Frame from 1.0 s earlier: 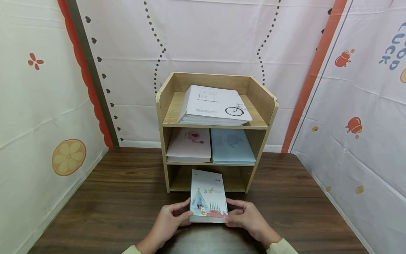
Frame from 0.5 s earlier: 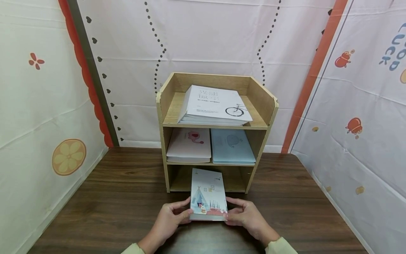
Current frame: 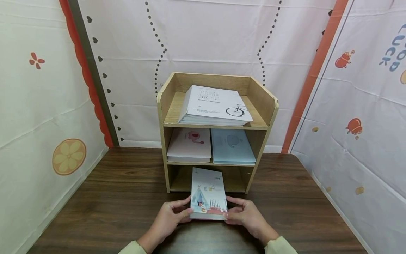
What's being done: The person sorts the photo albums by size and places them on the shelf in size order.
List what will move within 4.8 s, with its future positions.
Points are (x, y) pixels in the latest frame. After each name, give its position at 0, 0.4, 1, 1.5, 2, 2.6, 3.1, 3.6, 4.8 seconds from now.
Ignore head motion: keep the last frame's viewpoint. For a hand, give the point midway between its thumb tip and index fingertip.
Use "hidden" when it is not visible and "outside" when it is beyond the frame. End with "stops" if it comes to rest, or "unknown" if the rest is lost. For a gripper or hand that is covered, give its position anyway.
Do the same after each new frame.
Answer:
stack of small photo albums with tent illustration: (208, 194) (208, 193) (208, 191) (208, 190) (208, 189) (208, 187) (208, 186) (208, 185) (208, 182)
left hand: (190, 204) (190, 203) (190, 200) (190, 198) (190, 198) (191, 196) (190, 193) (190, 192) (189, 189)
right hand: (222, 208) (222, 207) (221, 204) (222, 203) (222, 202) (222, 200) (222, 198) (221, 196) (221, 194)

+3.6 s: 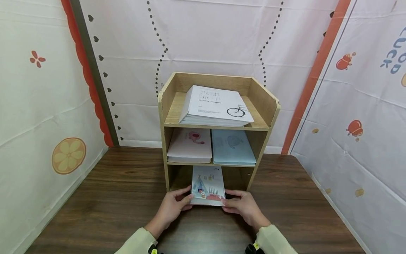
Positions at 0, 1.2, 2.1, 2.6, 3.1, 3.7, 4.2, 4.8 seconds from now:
left hand: (190, 192) (189, 190) (189, 188) (189, 186) (189, 185) stops
right hand: (221, 197) (221, 195) (221, 192) (220, 191) (220, 189) stops

